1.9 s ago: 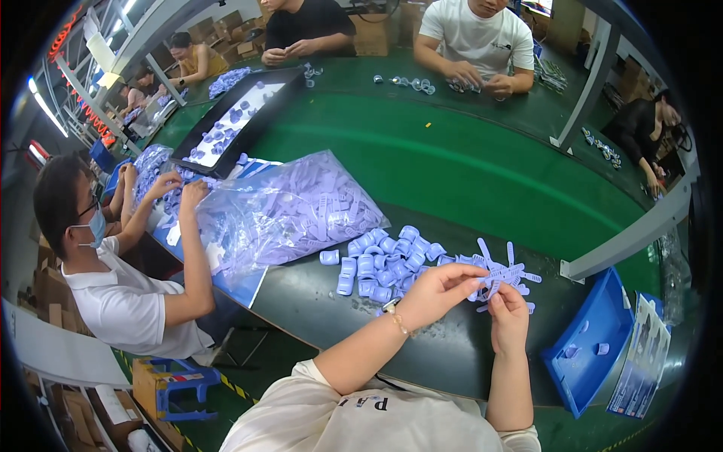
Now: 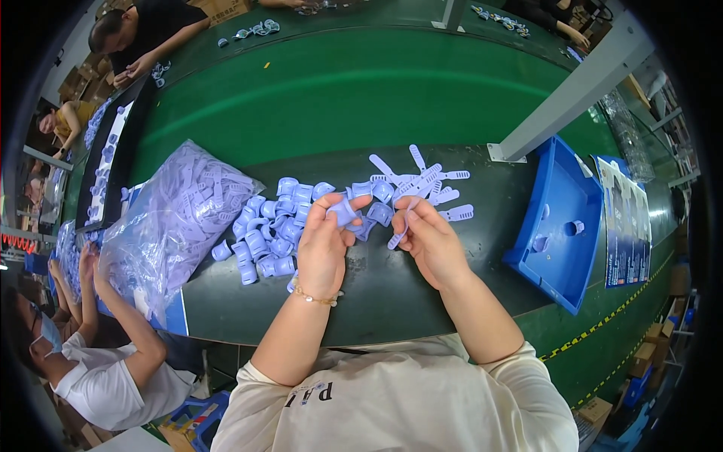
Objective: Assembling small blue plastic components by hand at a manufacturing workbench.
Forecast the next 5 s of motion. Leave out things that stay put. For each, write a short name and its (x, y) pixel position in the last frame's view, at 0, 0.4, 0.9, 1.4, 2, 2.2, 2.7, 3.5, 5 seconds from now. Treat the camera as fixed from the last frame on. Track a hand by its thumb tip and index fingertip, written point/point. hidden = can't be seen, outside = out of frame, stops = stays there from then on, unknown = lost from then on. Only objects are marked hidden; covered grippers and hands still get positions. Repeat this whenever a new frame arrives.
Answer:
curved blue plastic shell: (343, 211) (343, 214) (372, 223) (375, 229) (375, 230) (376, 231) (376, 230) (391, 226) (374, 228)
lavender slotted strap: (399, 233) (402, 239) (390, 246) (394, 245) (394, 245) (395, 243) (394, 241) (397, 228) (381, 228)
left hand: (337, 216)/(338, 196) (342, 216)/(337, 195) (360, 222)/(374, 207) (363, 223)/(381, 212) (367, 224)/(381, 214) (370, 229)/(381, 218) (367, 231)/(377, 219) (381, 242)/(385, 217) (367, 244)/(366, 214)
right hand: (410, 210)/(393, 203) (405, 216)/(374, 230) (385, 235)/(367, 251) (391, 236)/(377, 258) (390, 234)/(379, 260) (393, 232)/(381, 257) (389, 231)/(377, 254) (399, 227)/(390, 245) (388, 227)/(386, 225)

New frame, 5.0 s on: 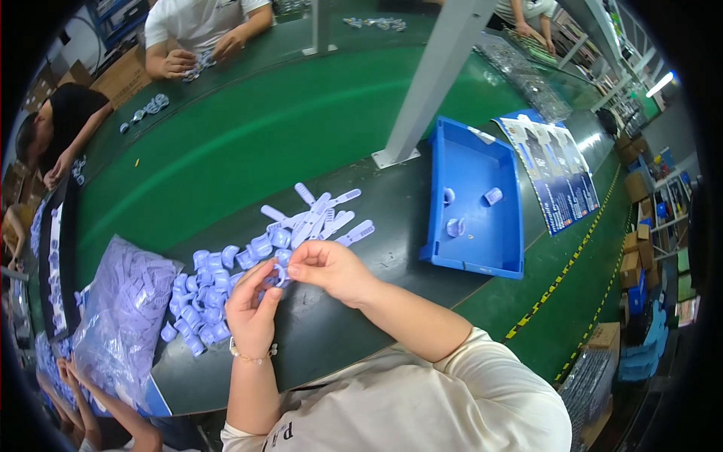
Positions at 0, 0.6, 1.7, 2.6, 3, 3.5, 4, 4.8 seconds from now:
curved blue plastic shell: (279, 275) (289, 273) (279, 272) (290, 276) (286, 279) (273, 281) (296, 294) (301, 283)
lavender slotted strap: (286, 272) (293, 269) hidden (298, 282) (294, 298) (280, 299) (307, 288) (305, 275)
left hand: (279, 290)/(269, 264) (290, 291)/(280, 264) (289, 292)/(276, 254) (292, 291)/(289, 257) (289, 290)/(287, 265) (274, 285)/(270, 269) (299, 291)/(303, 286) (305, 289)/(284, 243)
right hand: (290, 269)/(288, 268) (297, 268)/(297, 263) (294, 291)/(294, 284) (300, 272)/(304, 270) (298, 270)/(299, 267) (286, 299)/(278, 281) (308, 275)/(304, 263) (309, 280)/(302, 270)

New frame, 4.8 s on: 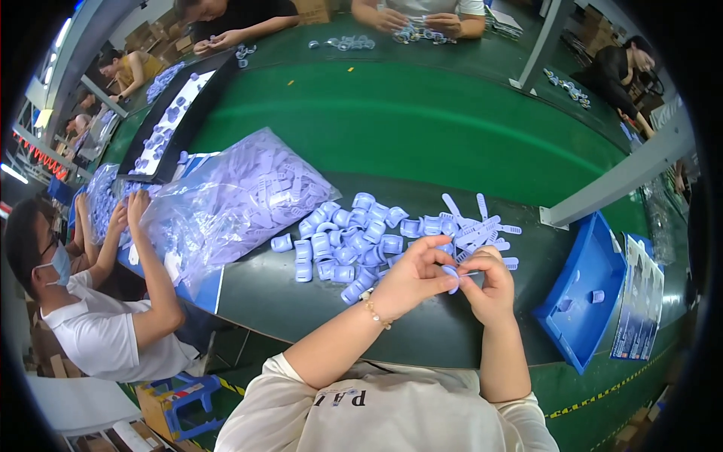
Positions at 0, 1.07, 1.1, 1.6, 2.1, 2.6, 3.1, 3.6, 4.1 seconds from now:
curved blue plastic shell: (451, 277) (453, 271) (454, 272) (458, 277) (447, 264) (438, 260) (438, 260) (438, 261) (444, 259)
lavender slotted strap: (459, 272) (460, 264) (460, 264) (463, 265) (438, 268) stops
left hand: (453, 284)/(454, 236) (443, 284)/(455, 247) (443, 285)/(457, 248) (446, 285)/(460, 256) (434, 272)/(439, 253) (432, 272)/(435, 255) (432, 267)/(435, 250) (432, 266)/(437, 250) (435, 268)/(442, 252)
right hand: (458, 279)/(462, 267) (458, 264)/(469, 247) (459, 264)/(470, 247) (471, 255)/(482, 249) (450, 270)/(456, 253) (448, 272)/(455, 266) (443, 276)/(450, 268) (439, 279)/(446, 268) (449, 273)/(455, 263)

